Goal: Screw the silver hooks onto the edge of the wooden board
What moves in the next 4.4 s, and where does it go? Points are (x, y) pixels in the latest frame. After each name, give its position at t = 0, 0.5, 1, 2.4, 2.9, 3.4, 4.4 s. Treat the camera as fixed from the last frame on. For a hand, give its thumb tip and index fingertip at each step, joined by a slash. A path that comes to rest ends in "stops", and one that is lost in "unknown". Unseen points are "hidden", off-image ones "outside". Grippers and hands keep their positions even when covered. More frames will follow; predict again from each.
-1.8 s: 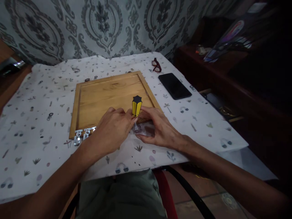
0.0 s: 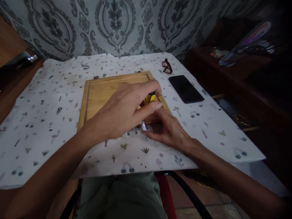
yellow and black screwdriver: (151, 99) (152, 99) (151, 103) (150, 92) hidden hidden hidden
left hand: (159, 103)/(159, 104) (157, 103)/(158, 103) (159, 106)/(154, 104) (175, 78)/(167, 99) (185, 66)/(171, 97) (180, 75)/(171, 94) (183, 68)/(175, 92)
right hand: (143, 130)/(143, 109) (144, 131)/(141, 113) (143, 132)/(140, 116) (144, 130)/(144, 118) (144, 130)/(145, 120) (144, 130)/(144, 118) (144, 130)/(143, 118)

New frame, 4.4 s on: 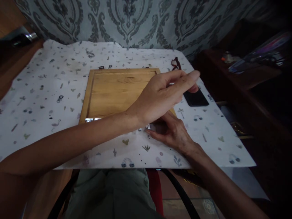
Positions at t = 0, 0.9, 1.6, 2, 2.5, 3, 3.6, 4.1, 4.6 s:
left hand: (210, 69)/(195, 94) (209, 51)/(193, 95) (201, 62)/(193, 98) (194, 56)/(182, 97) (191, 45)/(183, 88) (188, 66)/(183, 91) (203, 60)/(199, 90) (196, 59)/(200, 88) (204, 61)/(204, 92)

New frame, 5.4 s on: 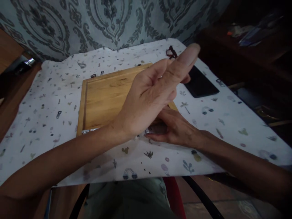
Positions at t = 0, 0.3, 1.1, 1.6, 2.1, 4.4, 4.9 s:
left hand: (194, 48)/(186, 89) (194, 50)/(183, 95) (187, 48)/(165, 100) (135, 118)/(134, 125) (133, 120)/(134, 126) (169, 67)/(185, 103) (185, 74)/(196, 97)
right hand: (145, 133)/(146, 120) (146, 133)/(147, 122) (145, 135)/(141, 107) (145, 136)/(145, 116) stops

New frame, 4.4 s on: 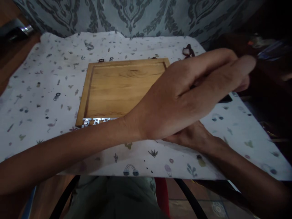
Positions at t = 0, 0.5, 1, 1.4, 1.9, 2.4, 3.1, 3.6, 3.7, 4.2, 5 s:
yellow and black screwdriver: hidden hidden hidden hidden (49, 84) (25, 92) (53, 88) (75, 88) (81, 83) (100, 89) (100, 89)
silver metal hook: (89, 46) (89, 46) (89, 46) (89, 46) (89, 46) (89, 46) (89, 46) (89, 46) (89, 46) (90, 49) (91, 54)
left hand: (232, 48)/(241, 99) (238, 65)/(254, 95) (249, 71)/(265, 99) unknown
right hand: (155, 129)/(155, 110) (153, 130)/(154, 112) (154, 130)/(154, 113) (154, 136)/(151, 110) (161, 123)/(154, 103) (178, 95)/(166, 100) (224, 75)/(196, 82) (219, 73)/(195, 83) (218, 73)/(194, 83) (219, 74)/(193, 85) (213, 72)/(190, 85)

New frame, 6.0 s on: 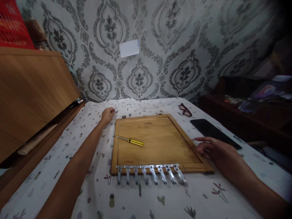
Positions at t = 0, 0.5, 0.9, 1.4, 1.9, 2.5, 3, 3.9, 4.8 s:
silver metal hook: (115, 111) (118, 116) (196, 174) outside (219, 189) (200, 172) (198, 171) (198, 171) (191, 168)
left hand: (116, 111)/(115, 109) (119, 114)/(118, 114) (169, 158)/(171, 159) (202, 207)/(206, 213) (171, 156)/(174, 160) (176, 161)/(177, 170) (172, 162)/(178, 173) (174, 162)/(179, 173) (174, 172)/(180, 179)
right hand: (207, 138)/(197, 140) (199, 141)/(194, 142) (201, 172)/(192, 165) outside/(219, 204) (205, 190)/(208, 189) (193, 180)/(197, 181) (191, 179)/(195, 180) (192, 179)/(194, 180) (195, 187)/(193, 187)

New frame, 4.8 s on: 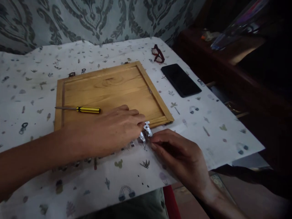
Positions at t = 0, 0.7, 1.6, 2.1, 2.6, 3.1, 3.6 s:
left hand: (132, 133)/(139, 137) (130, 134)/(140, 136) (129, 136)/(141, 135) (130, 136)/(138, 135) (130, 140)/(139, 138) (131, 141)/(140, 141) (127, 134)/(145, 130)

